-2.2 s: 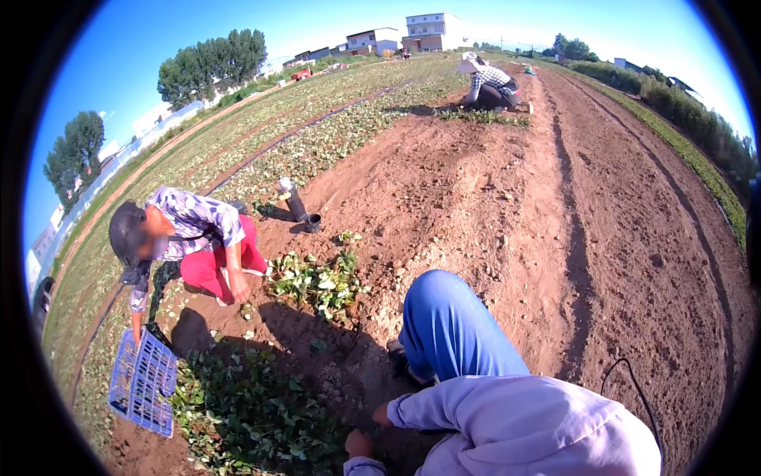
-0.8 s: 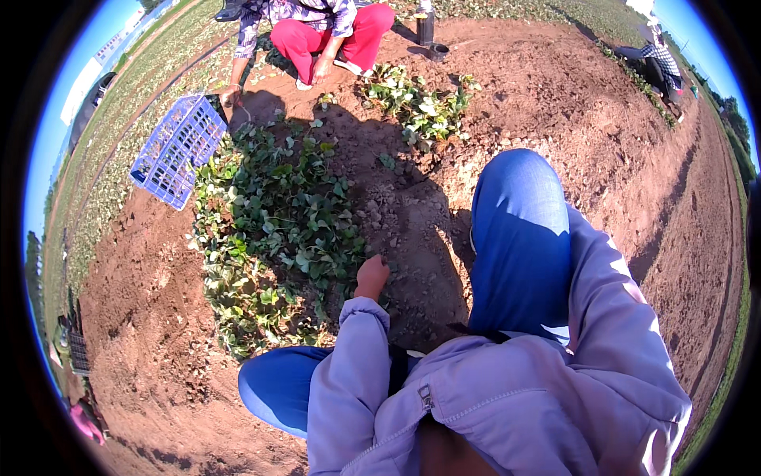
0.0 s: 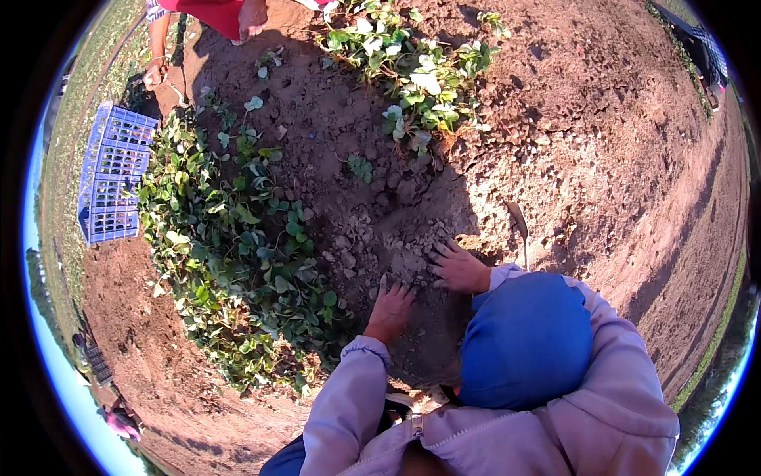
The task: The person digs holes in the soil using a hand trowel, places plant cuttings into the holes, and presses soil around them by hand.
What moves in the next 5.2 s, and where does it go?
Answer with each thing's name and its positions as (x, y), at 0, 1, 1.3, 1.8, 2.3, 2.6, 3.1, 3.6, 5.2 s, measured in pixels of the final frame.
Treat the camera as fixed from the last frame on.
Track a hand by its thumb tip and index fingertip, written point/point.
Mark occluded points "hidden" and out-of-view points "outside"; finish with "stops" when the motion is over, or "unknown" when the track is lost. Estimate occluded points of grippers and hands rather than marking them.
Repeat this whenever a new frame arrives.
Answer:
metal hand trowel with yellow handle: (523, 236) (523, 236) (523, 236) (544, 270) (526, 260) (491, 253) (512, 241) (464, 236) (491, 244)
left hand: (411, 308)/(415, 287) (428, 310)/(418, 284) (434, 351)/(431, 332) (410, 355)/(405, 341) (405, 355)/(395, 341) (418, 342)/(408, 326) (419, 324)/(406, 309) (393, 244)/(383, 215) (441, 281)/(434, 256)
right hand: (438, 286)/(433, 266) (543, 279)/(546, 253) (553, 300)/(556, 278) (537, 293)/(544, 266) (514, 280)/(511, 255) (494, 253)/(491, 235) (531, 270)/(518, 255) (494, 248)/(486, 235) (522, 244)/(504, 235)

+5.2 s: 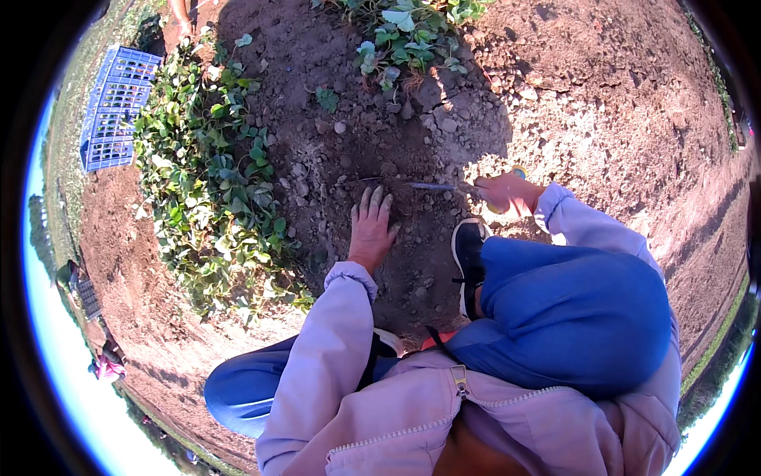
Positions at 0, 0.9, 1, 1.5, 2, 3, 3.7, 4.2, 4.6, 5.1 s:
metal hand trowel with yellow handle: (440, 187) (438, 207) (432, 205) (408, 181) (390, 121) (366, 124) (382, 125) (311, 57) (372, 115) (324, 60)
left hand: (395, 226)/(390, 197) (381, 235)/(374, 194) (371, 222)/(369, 188) (311, 124)/(290, 121) (350, 192)/(330, 170) (349, 214)/(334, 191) (354, 206)/(335, 188) (356, 207)/(336, 189) (357, 203)/(338, 187) (358, 201)/(339, 184)
right hand: (490, 202)/(471, 189) (502, 237)/(478, 214) (495, 236)/(473, 216) (471, 229)/(442, 199) (442, 163)/(432, 149) (413, 162)/(406, 150) (424, 168)/(421, 163) (353, 101)/(351, 92) (414, 165)/(406, 157) (366, 113)/(358, 102)

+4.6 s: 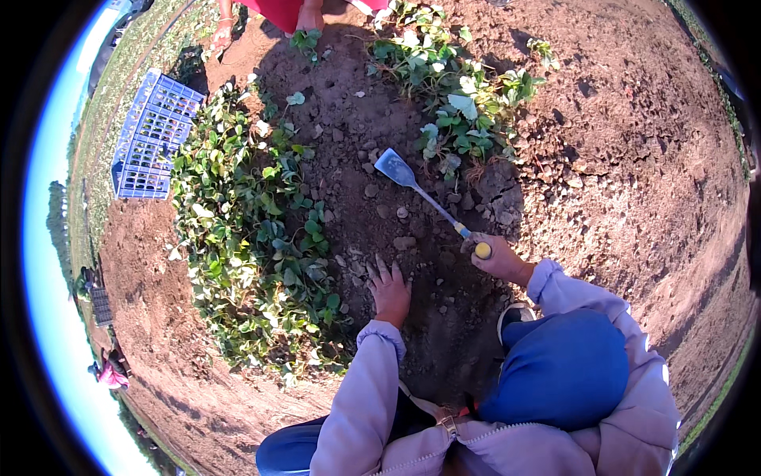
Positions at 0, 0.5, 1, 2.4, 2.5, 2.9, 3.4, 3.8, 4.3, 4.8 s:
metal hand trowel with yellow handle: (434, 205) (391, 144) (434, 196) (451, 338) (459, 332) (442, 236) (458, 192) (421, 226) (510, 203) (633, 230)
left hand: (409, 284)/(391, 267) (410, 282)/(392, 264) (412, 289)/(395, 266) (392, 304)/(377, 289) (400, 311)/(381, 296) (448, 340)/(449, 315) (451, 327)/(455, 311) (443, 321)/(442, 305) (421, 290)/(427, 276) (401, 315)/(405, 300)
right hand: (473, 258)/(466, 249) (437, 210)/(429, 198) (497, 247)/(489, 234) (519, 380)/(519, 372) (527, 366)/(527, 357) (502, 276)/(500, 272) (517, 234)/(514, 223) (481, 252)/(473, 244) (575, 238)/(570, 229) (653, 273)/(652, 258)

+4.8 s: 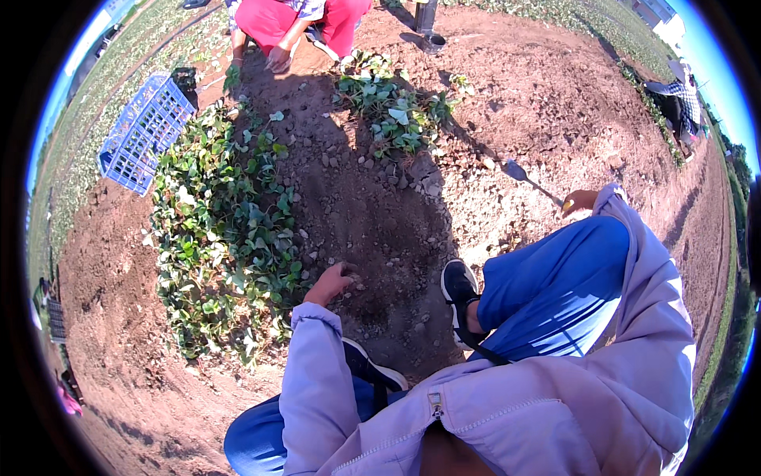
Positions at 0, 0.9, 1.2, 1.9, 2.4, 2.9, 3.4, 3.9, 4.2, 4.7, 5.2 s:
metal hand trowel with yellow handle: (541, 189) (524, 195) (518, 198) stops
small leafy plant cutting: hidden hidden hidden (376, 132) (348, 131) (339, 173) (284, 154) (280, 155) (282, 157) (288, 165) (289, 165)
thin leafy plant cutting: hidden (232, 289) (267, 309) (291, 312) (296, 308) (298, 311) (296, 317) (299, 318) (297, 320) (293, 313) (294, 312)
left hand: (352, 279)/(354, 269) (232, 304)/(230, 287) (265, 322)/(265, 307) (286, 319)/(286, 309) (293, 315)/(295, 301) (293, 316)/(295, 305) (293, 320)/(294, 307) (294, 322)/(295, 311) (294, 323)/(296, 312) (290, 315)/(290, 304) (292, 313)/(293, 302)
right hand: (567, 214)/(564, 206) (407, 109)/(396, 104) (379, 156)/(369, 142) (375, 148)/(388, 155) (360, 155)/(362, 155) (359, 188)/(362, 183) (302, 169)/(304, 162) (304, 171)/(303, 171) (304, 172)/(305, 167) (302, 170)/(300, 158) (346, 164)/(342, 161)

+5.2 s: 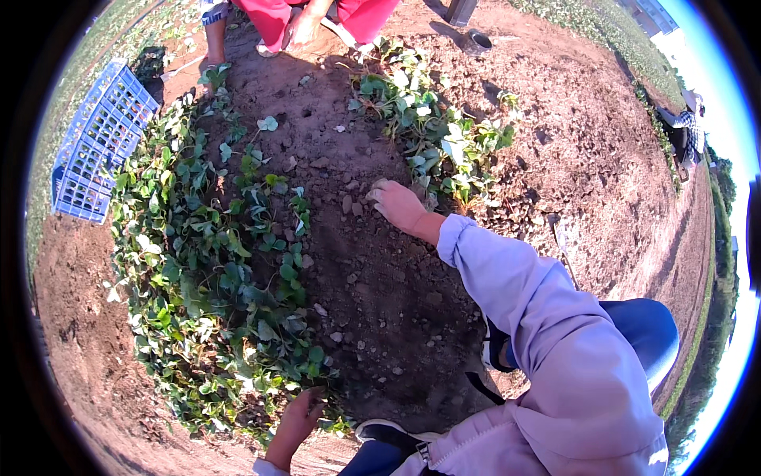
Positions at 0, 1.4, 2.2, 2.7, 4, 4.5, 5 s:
thin leafy plant cutting: (326, 405) (318, 308) (309, 259) (312, 267) (310, 259) (326, 259) (326, 259)
broad-leaved plant cutting: hidden hidden hidden hidden hidden (430, 179) (442, 190)
left hand: (325, 407)/(321, 390) (326, 329)/(309, 291) (299, 254)/(294, 249) (307, 254)/(296, 247) (306, 251)/(296, 249) (340, 272)/(332, 255) (381, 303)/(380, 292)
right hand: (376, 206)/(371, 201) (323, 292)/(314, 293) (339, 257)/(323, 247) (336, 264)/(330, 257) (330, 256)/(324, 245) (412, 209)/(410, 203) (457, 200)/(452, 190)

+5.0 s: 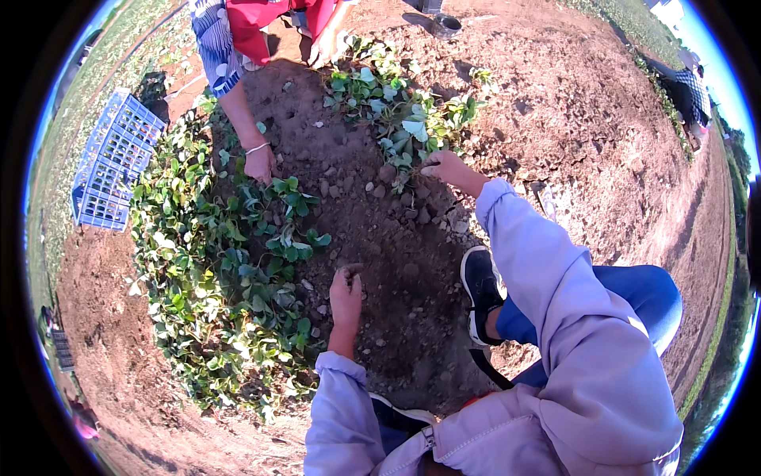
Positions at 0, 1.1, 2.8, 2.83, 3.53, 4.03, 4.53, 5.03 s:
broad-leaved plant cutting: (409, 168) (297, 251) (304, 240) stops
left hand: (358, 277)/(357, 268) (315, 268)/(308, 264) (316, 258)/(307, 259) (315, 258)/(306, 259) (318, 261)/(308, 257) (366, 286)/(360, 268) (365, 295)/(362, 279) (363, 293)/(361, 281)
right hand: (426, 176)/(422, 168) (341, 273)/(320, 260) (335, 263)/(332, 255) (334, 261)/(332, 255) (361, 257)/(346, 240) (454, 167)/(441, 153) (425, 160)/(420, 154) (442, 145)/(438, 140)

